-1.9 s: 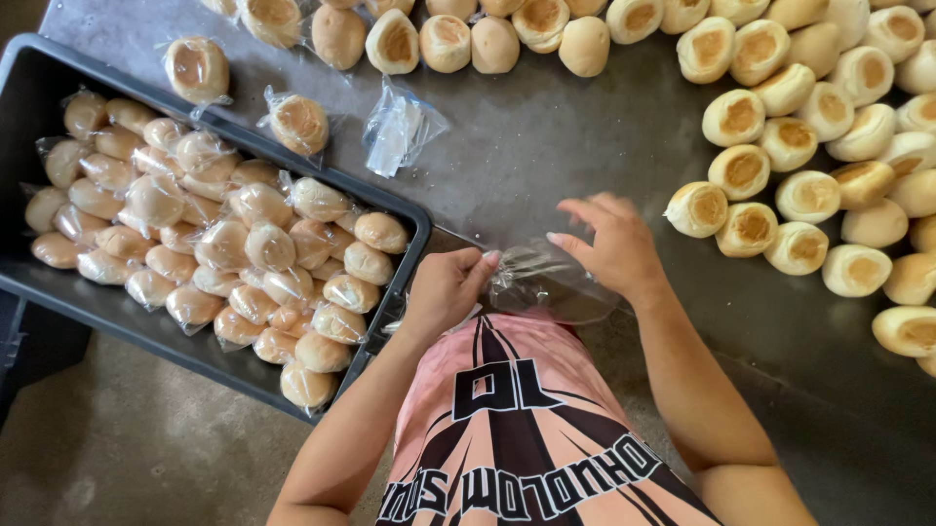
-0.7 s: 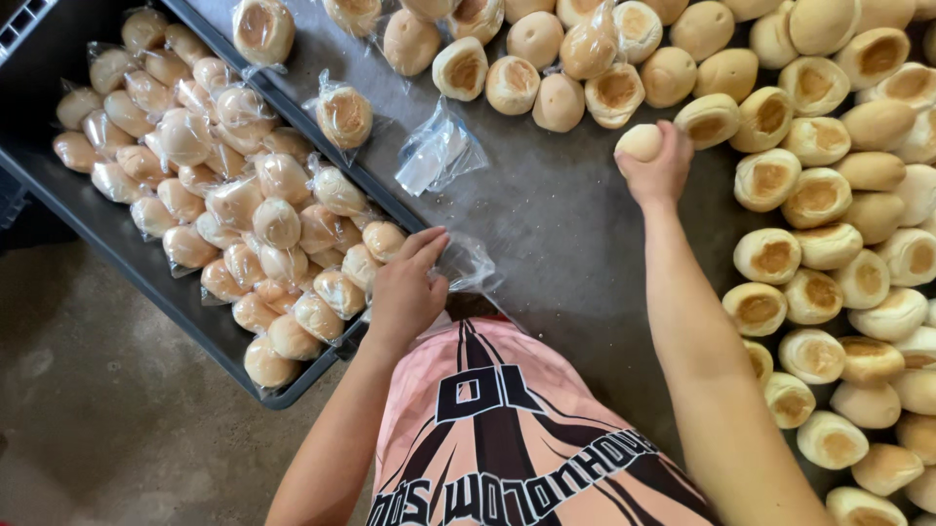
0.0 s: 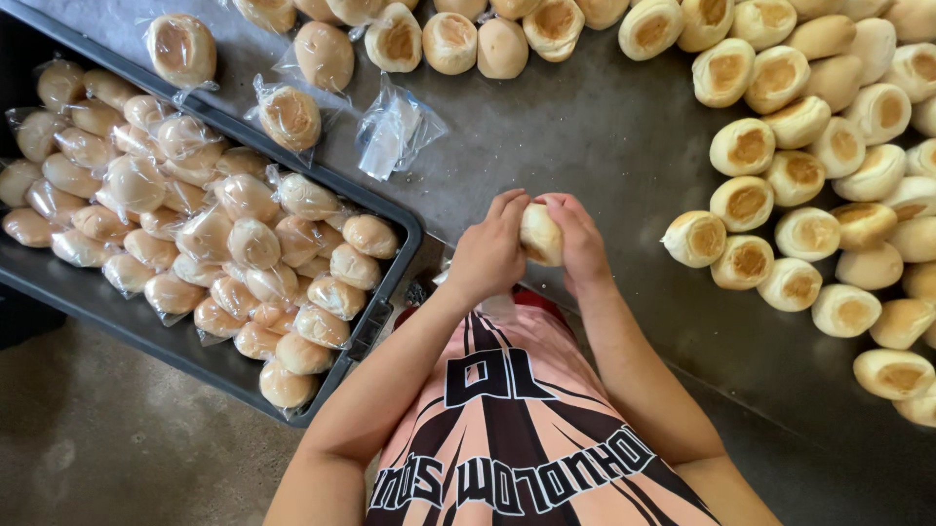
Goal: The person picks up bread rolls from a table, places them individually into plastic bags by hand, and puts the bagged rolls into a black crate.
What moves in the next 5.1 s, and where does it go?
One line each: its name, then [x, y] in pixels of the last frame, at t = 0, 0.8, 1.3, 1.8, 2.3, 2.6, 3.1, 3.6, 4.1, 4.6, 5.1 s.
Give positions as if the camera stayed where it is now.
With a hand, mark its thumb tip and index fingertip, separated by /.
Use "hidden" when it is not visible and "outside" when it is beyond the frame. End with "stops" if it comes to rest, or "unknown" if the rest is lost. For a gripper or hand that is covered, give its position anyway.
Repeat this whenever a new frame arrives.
pale bread roll with toasted base: [540, 234] [512, 243] [498, 246] [500, 291] [490, 320] [479, 330] [502, 314] [388, 241] [178, 188] stops
clear plastic bag: [524, 243] [510, 237] [500, 239] [503, 282] [491, 309] [479, 321] [493, 300] [393, 237] [178, 188] stops
clear plastic bag: hidden hidden hidden hidden hidden hidden hidden hidden [427, 312] [511, 297] [513, 266]
bunch of clear plastic bags: [494, 305] [401, 262] [388, 275] [428, 343] [438, 345] [434, 348] [453, 356] [384, 365] [420, 342] [428, 343] [458, 324]
left hand: [520, 243]/[524, 196] [493, 250]/[486, 206] [491, 258]/[473, 258] [483, 274]/[480, 291] [474, 287]/[472, 278] [481, 295]/[491, 249] [493, 310]/[484, 292] [391, 294]/[390, 287] [422, 265]/[409, 251] [474, 307]/[475, 300] [491, 282]/[486, 281]
right hand: [556, 202]/[538, 201] [521, 269]/[538, 265] [518, 233]/[521, 224] [528, 267]/[520, 266] [507, 295]/[505, 295] [468, 278]/[473, 275] [476, 279]/[483, 273] [417, 232]/[407, 242] [440, 273]/[445, 277] [510, 263]/[507, 255] [516, 245]/[518, 221]

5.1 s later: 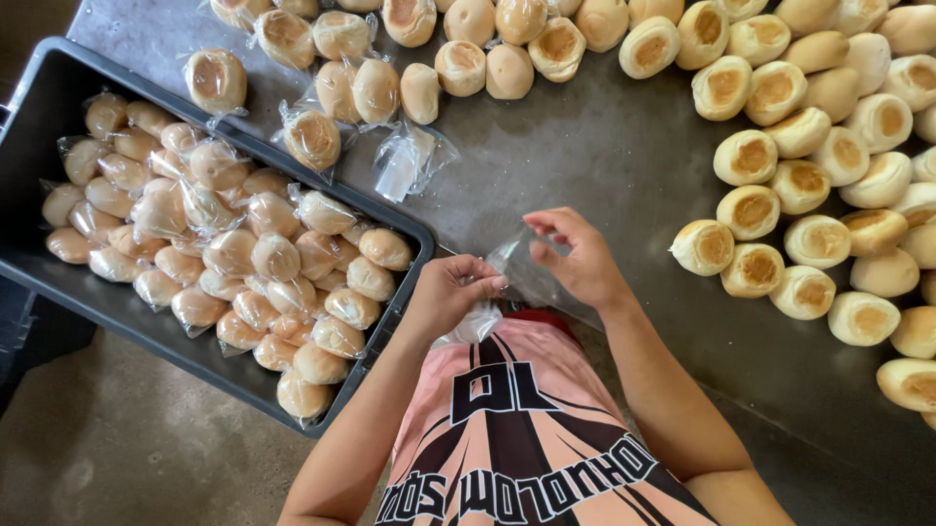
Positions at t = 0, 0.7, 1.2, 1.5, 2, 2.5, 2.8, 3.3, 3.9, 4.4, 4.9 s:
oval golden bread roll: [648, 47] [648, 47] [648, 47] [648, 47] [635, 33] [583, 143] [528, 248] [519, 237] [533, 346] [516, 242] [505, 328]
clear plastic bag: [524, 266] [515, 253] [504, 228] [497, 208] [440, 216] [493, 235] [506, 222] [515, 232] [530, 331] [514, 243] [503, 326]
bunch of clear plastic bags: [471, 324] [481, 317] [439, 296] [412, 282] [444, 289] [414, 285] [497, 314] [434, 283] [449, 345] [452, 337] [464, 343]
left hand: [502, 282]/[497, 283] [492, 263]/[493, 282] [481, 240]/[473, 246] [476, 248]/[488, 227] [420, 260]/[411, 221] [471, 266]/[473, 225] [507, 272]/[510, 219] [511, 262]/[507, 213] [500, 328]/[517, 283] [496, 293]/[503, 295] [487, 276]/[488, 297]
right hand: [526, 244]/[526, 221] [532, 225]/[537, 219] [508, 253]/[502, 227] [515, 217]/[499, 184] [590, 36]/outside [623, 115]/[584, 119] [527, 230]/[525, 224] [516, 247]/[522, 230] [530, 284]/[527, 274] [535, 285]/[526, 283] [525, 283]/[516, 286]

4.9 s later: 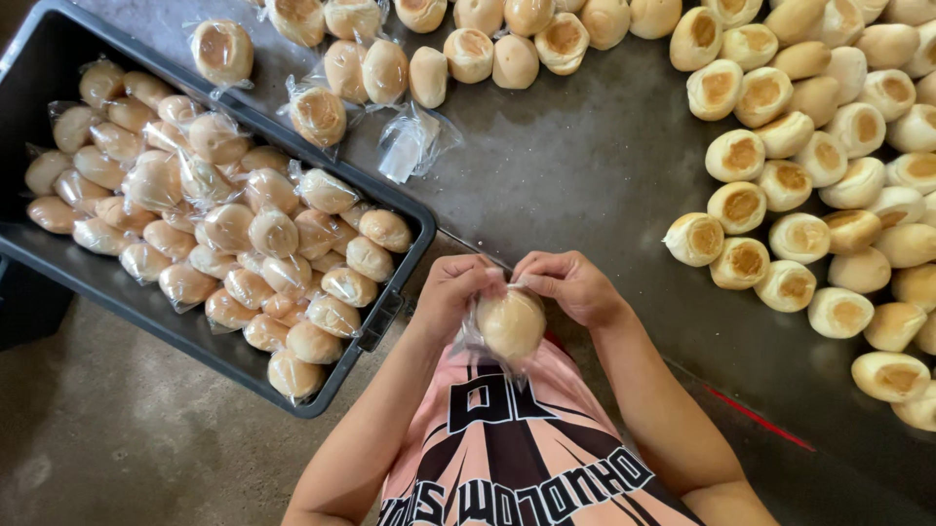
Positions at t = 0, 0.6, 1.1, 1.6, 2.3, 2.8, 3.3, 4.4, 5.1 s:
oval golden bread roll: [510, 323] [487, 306] [497, 339] [311, 244] stops
round pale bread roll: [427, 76] [427, 76] [427, 76] [427, 76] [427, 76] [427, 76] [427, 76] [410, 74] [576, 194]
clear plastic bag: [510, 320] [486, 298] [496, 335] [311, 244] stops
clear plastic bag: hidden hidden hidden hidden [487, 284] [523, 303] [523, 287] [370, 277] [481, 266]
bunch of clear plastic bags: [467, 336] [390, 310] [453, 365] [383, 344] [438, 333] [441, 343] [454, 340] [374, 340] [381, 321]
left hand: [494, 270]/[493, 291] [483, 287]/[490, 252] [491, 307]/[480, 301] [371, 291]/[372, 293] [471, 282]/[471, 270] [476, 308]/[478, 297] [477, 285]/[469, 298] [343, 318]/[331, 282] [449, 281]/[459, 249]
right hand: [529, 279]/[520, 282] [486, 269]/[487, 272] [489, 292]/[486, 294] [387, 339]/[379, 304] [510, 255]/[509, 263] [539, 270]/[537, 268] [544, 244]/[553, 222] [405, 89]/[406, 44] [611, 167]/[565, 167]

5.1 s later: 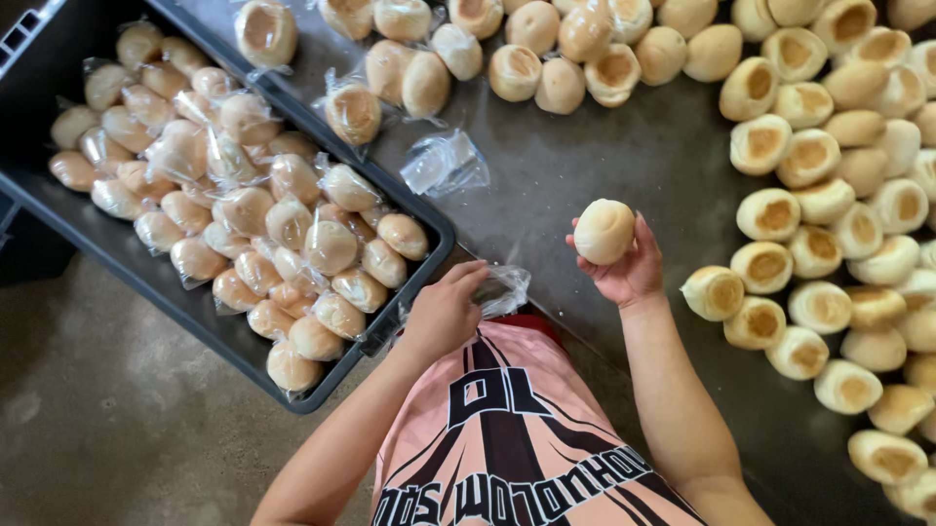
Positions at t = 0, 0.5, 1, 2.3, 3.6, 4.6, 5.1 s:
round pale bread roll: [604, 231] [581, 286] [571, 279] [589, 267] [521, 317] [275, 137] [275, 137]
clear plastic bag: [502, 289] [556, 261] [567, 268] [585, 260] [522, 310] [275, 137] [275, 137]
bunch of clear plastic bags: [395, 330] [525, 338] [468, 285] [526, 347] [441, 306] [420, 360] [451, 355]
left hand: [467, 300]/[482, 269] [555, 297]/[569, 250] [546, 295]/[565, 243] [538, 296]/[538, 284] [519, 310]/[529, 278] [404, 296]/[404, 298] [470, 305]/[469, 298]
right hand: [645, 212]/[597, 203] [609, 253]/[597, 263] [580, 272]/[598, 264] [591, 314]/[583, 275] [527, 286]/[525, 294] [418, 320]/[414, 307] [535, 278]/[534, 283]

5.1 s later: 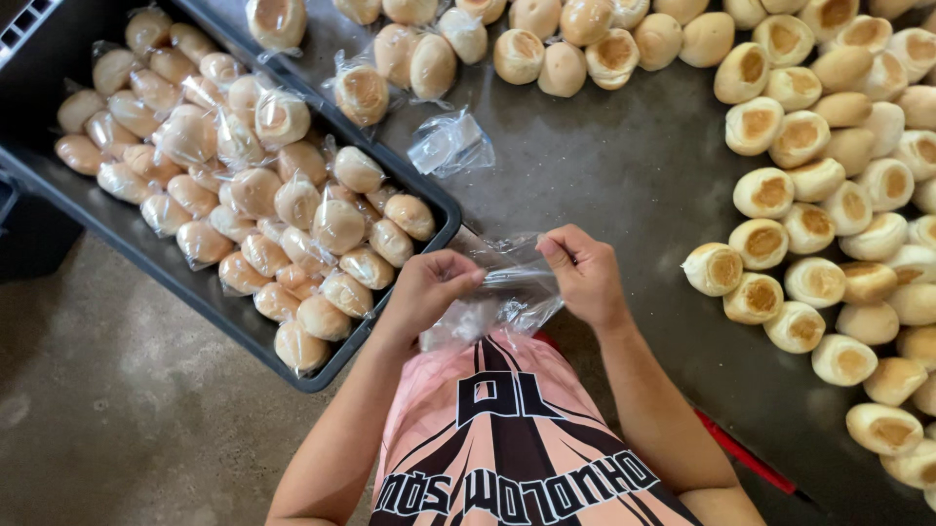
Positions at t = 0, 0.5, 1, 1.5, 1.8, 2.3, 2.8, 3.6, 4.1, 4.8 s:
round golden bread roll with toasted base: [518, 56] [518, 56] [518, 56] [518, 56] [518, 56] [502, 100] [574, 224] [676, 214] [580, 248] [594, 224]
clear plastic bag: [515, 282] [552, 286] [546, 283] [497, 248] [453, 250] [427, 274] [525, 239] [546, 259] [567, 239] [593, 221]
bunch of clear plastic bags: [459, 324] [479, 338] [484, 335] [413, 323] [369, 316] [420, 312] [497, 295] [506, 305] [529, 303] [560, 291]
left hand: [478, 275]/[476, 269] [528, 299]/[524, 268] [523, 293]/[523, 292] [477, 229]/[463, 236] [428, 266]/[441, 244] [399, 287]/[399, 256] [512, 251]/[521, 212] [528, 260]/[542, 226] [556, 259]/[575, 214] [584, 242]/[598, 190]
right hand: [542, 246]/[541, 252] [558, 255]/[558, 254] [565, 243]/[570, 228] [526, 263]/[528, 248] [473, 242]/[458, 224] [484, 116]/[502, 80] [606, 189]/[575, 192] [731, 215]/[682, 190] [601, 222]/[595, 227] [594, 244]/[602, 221]

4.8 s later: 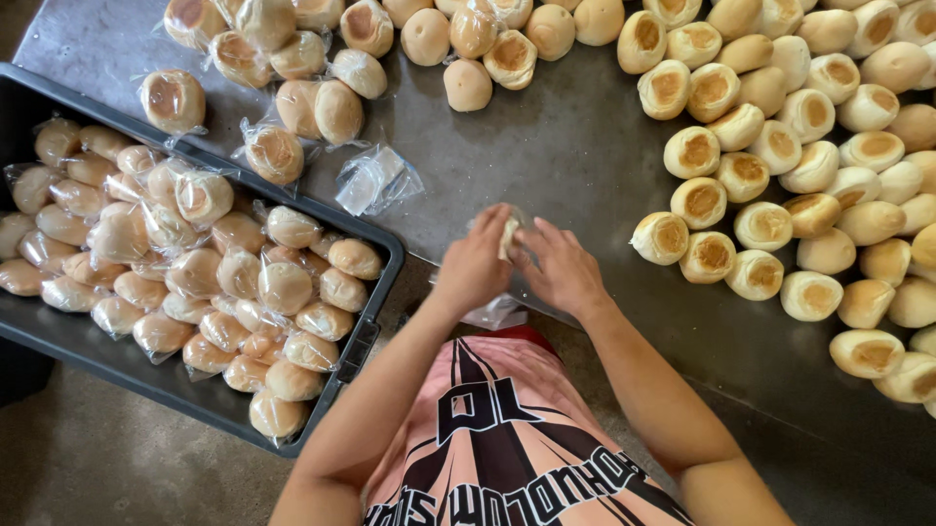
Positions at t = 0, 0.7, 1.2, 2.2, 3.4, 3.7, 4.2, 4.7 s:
round golden bread roll with toasted base: [510, 238] [473, 208] [480, 216] [447, 267] [205, 243] stops
clear plastic bag: [510, 235] [474, 208] [484, 215] [450, 269] [205, 243] stops
clear plastic bag: hidden hidden hidden hidden [436, 317] [478, 310] [468, 250] [412, 271]
bunch of clear plastic bags: [494, 311] [405, 300] [452, 331] [388, 307] [430, 353] [417, 368] [455, 309] [339, 344]
left hand: [506, 257]/[505, 206] [479, 277]/[478, 275] [468, 272]/[478, 280] [465, 282]/[466, 276] [418, 294]/[407, 282] [452, 309]/[453, 301] [457, 278]/[435, 282] [390, 297]/[392, 272]
right hand: [519, 256]/[520, 232] [516, 261]/[508, 260] [515, 259]/[507, 259] [474, 270]/[465, 273] [446, 281]/[443, 282] [484, 275]/[481, 272] [494, 244]/[493, 242] [432, 268]/[417, 238]

